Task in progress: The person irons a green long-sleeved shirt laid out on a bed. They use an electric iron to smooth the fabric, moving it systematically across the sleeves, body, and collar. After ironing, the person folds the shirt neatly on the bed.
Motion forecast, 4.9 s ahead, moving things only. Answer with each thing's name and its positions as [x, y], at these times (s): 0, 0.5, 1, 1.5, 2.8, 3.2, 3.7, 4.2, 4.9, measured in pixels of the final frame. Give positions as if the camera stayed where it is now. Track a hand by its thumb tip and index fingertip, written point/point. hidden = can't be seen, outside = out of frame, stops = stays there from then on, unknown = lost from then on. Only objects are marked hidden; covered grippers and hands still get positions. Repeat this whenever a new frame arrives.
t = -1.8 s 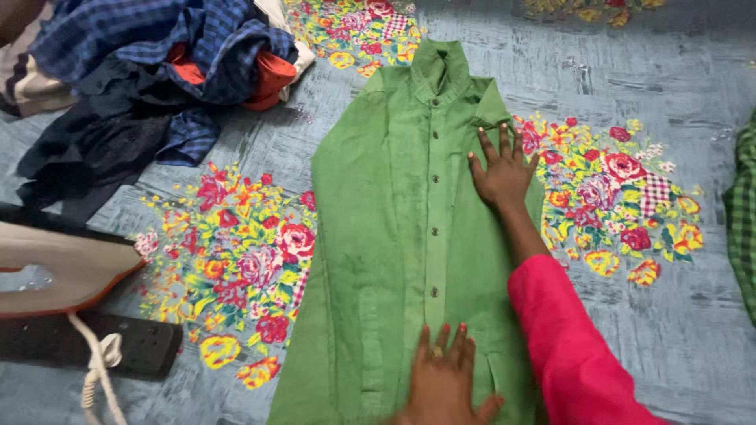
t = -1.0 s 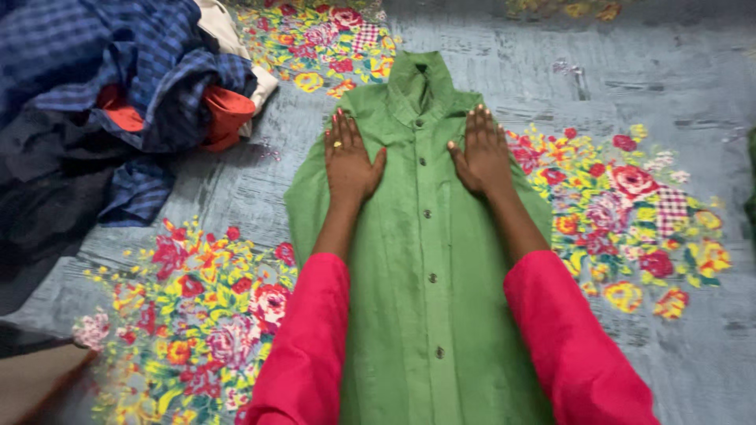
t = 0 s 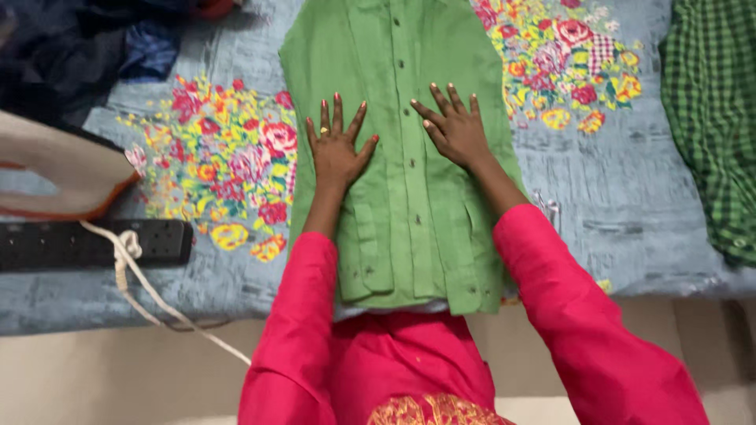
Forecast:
plain green long-sleeved shirt: [404, 124] [410, 127] [410, 133] [413, 135] [411, 143] [414, 140] [415, 141] [406, 144] [409, 135]
left hand: [375, 139]/[363, 102] [382, 196]/[372, 160] [397, 267]/[366, 218] [378, 295]/[387, 257] [369, 254]/[345, 215] [397, 225]/[361, 190] [395, 209]/[368, 173] [391, 208]/[364, 173] [394, 159]/[365, 122]
right hand: [425, 124]/[415, 100] [440, 186]/[437, 154] [442, 254]/[458, 211] [464, 297]/[448, 266] [452, 253]/[470, 214] [436, 228]/[461, 188] [436, 216]/[454, 176] [437, 219]/[453, 181] [421, 156]/[437, 122]

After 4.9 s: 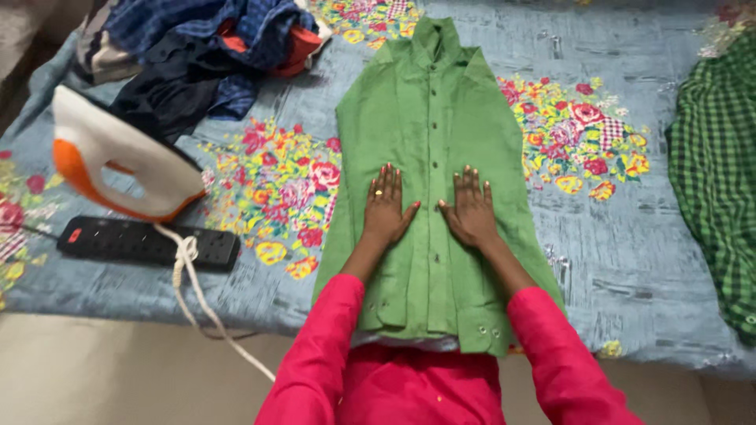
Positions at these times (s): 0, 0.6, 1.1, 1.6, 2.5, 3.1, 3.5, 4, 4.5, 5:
plain green long-sleeved shirt: [432, 183] [434, 179] [424, 174] [430, 173] [491, 178] [633, 215] outside outside [713, 178] [705, 179]
left hand: [418, 202]/[396, 169] [424, 132]/[426, 105] [417, 85]/[415, 58] [404, 71]/[395, 43] [504, 87]/[524, 72] [708, 145]/[747, 125] outside outside [669, 113]/[661, 83] [650, 121]/[650, 91]
right hand: [443, 202]/[458, 174] [444, 127]/[449, 103] [438, 89]/[446, 67] [436, 70]/[454, 36] [571, 85]/[564, 56] outside outside outside [697, 101]/[696, 80] [681, 115]/[684, 94]

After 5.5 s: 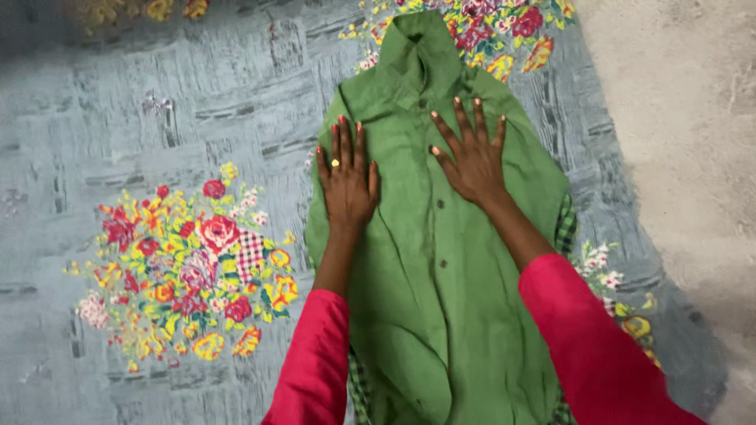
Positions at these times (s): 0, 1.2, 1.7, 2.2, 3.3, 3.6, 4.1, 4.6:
plain green long-sleeved shirt: [439, 254] [456, 266] [459, 255] [480, 251] [470, 249] [482, 252] [473, 266] [473, 282]
left hand: [375, 165]/[358, 124] outside/[413, 414] outside/[400, 420] outside/[423, 423] [419, 424]/[393, 401] [403, 413]/[390, 400] [377, 421]/[357, 409] outside/[401, 412]
right hand: [434, 150]/[436, 113] [525, 411]/[553, 379] [570, 392]/[572, 395] [582, 395]/[605, 404] [587, 403]/[612, 381] outside/[505, 408] outside/[443, 407] outside/[526, 400]

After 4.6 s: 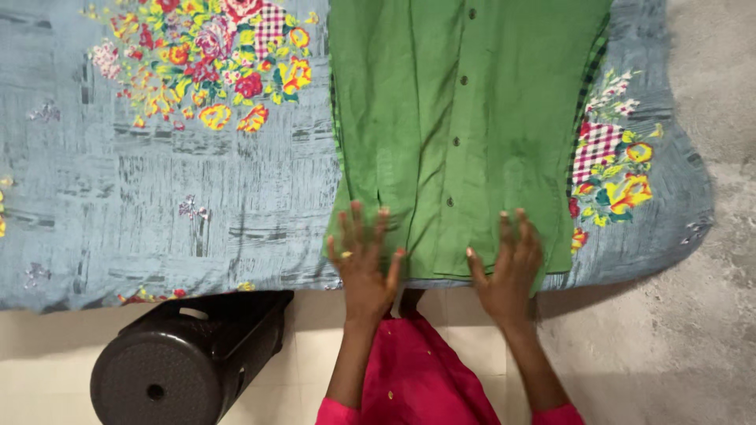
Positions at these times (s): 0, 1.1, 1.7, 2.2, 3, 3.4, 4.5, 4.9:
plain green long-sleeved shirt: [461, 83] [447, 79] [429, 89] [425, 130] [428, 98] [428, 64] [476, 100] [476, 100]
left hand: [390, 249]/[371, 211] [430, 172]/[414, 128] [403, 28]/outside outside [400, 65]/[387, 17] [400, 139]/[388, 96] [126, 204]/[90, 181] [29, 166]/outside
right hand: [464, 250]/[491, 215] [467, 172]/[485, 135] [461, 26]/outside outside [452, 40]/outside [452, 109]/[469, 66] [185, 194]/[173, 156] [100, 151]/[85, 115]

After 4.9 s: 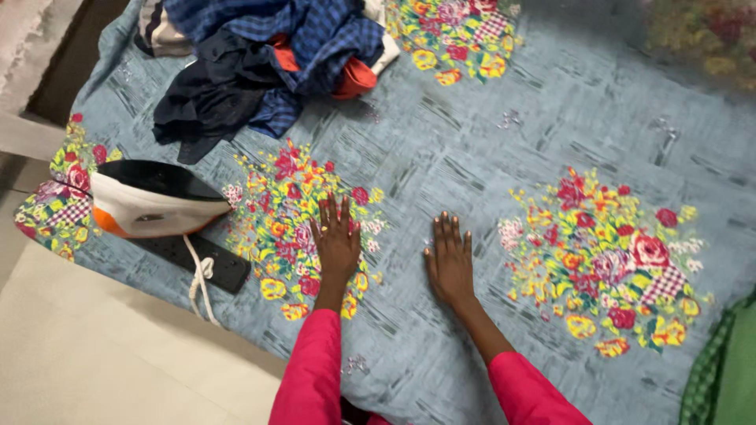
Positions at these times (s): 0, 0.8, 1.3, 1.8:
blue checked shirt: [283, 29] outside [272, 17] [326, 60]
left hand: [359, 226]/[344, 198] [361, 216]/[343, 186] [359, 218]/[341, 190] [363, 208]/[349, 194]
right hand: [428, 249]/[440, 219] [339, 77]/[329, 56] [419, 160]/[414, 160] [391, 185]/[396, 189]

